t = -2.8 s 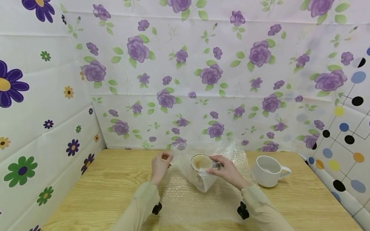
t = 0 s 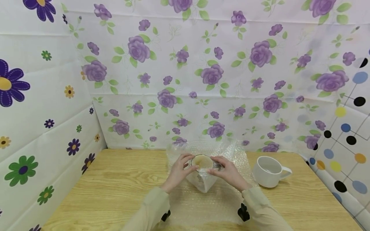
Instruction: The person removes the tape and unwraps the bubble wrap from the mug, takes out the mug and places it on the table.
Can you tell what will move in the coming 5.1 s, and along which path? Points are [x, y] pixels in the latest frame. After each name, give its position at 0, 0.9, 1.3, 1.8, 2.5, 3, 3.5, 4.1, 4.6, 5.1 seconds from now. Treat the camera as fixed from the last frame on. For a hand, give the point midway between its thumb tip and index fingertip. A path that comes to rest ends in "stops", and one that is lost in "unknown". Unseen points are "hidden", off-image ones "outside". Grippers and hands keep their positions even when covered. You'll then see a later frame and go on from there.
clear bubble wrap sheet: [204, 181] [204, 182] [204, 181] [205, 182] [207, 182] [212, 182] [215, 183] stops
right hand: [207, 162] [208, 159] [210, 156] [209, 158] [214, 160] [222, 162] [228, 169] [238, 180] [245, 191] [242, 189]

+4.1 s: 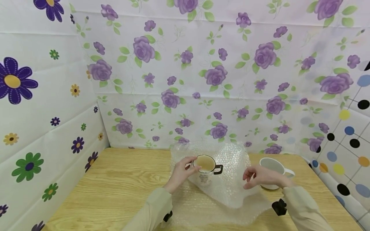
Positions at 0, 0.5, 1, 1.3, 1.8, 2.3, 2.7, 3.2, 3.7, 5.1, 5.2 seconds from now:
right hand: [241, 181] [248, 192] [245, 190] [241, 178] [228, 166] [218, 161] [215, 159] [211, 158] stops

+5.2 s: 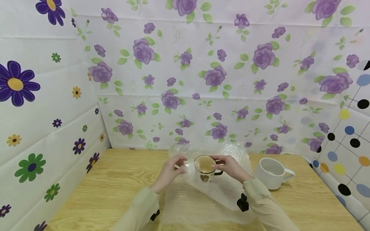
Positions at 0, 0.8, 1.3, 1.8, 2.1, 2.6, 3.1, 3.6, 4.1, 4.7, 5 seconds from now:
cream mug with bear picture and brown handle: [205, 171] [204, 171] [205, 171] [205, 171] [205, 171] [204, 171] [204, 171] [204, 171] [204, 171] [210, 170] [216, 170]
left hand: [185, 164] [171, 182] [176, 183] [176, 191] [175, 193] [175, 195] stops
right hand: [208, 160] [208, 161] [209, 161] [209, 161] [209, 161] [209, 160] [211, 160] [214, 162] [215, 166] [219, 164] [226, 163]

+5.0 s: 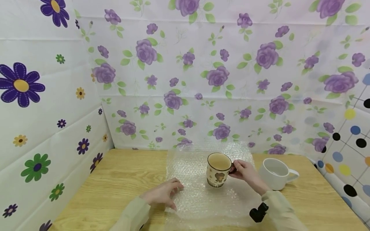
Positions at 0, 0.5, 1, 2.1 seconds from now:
cream mug with bear picture and brown handle: [219, 170] [236, 170] [255, 175] [289, 189]
right hand: [229, 164] [245, 163] [266, 166] [300, 177]

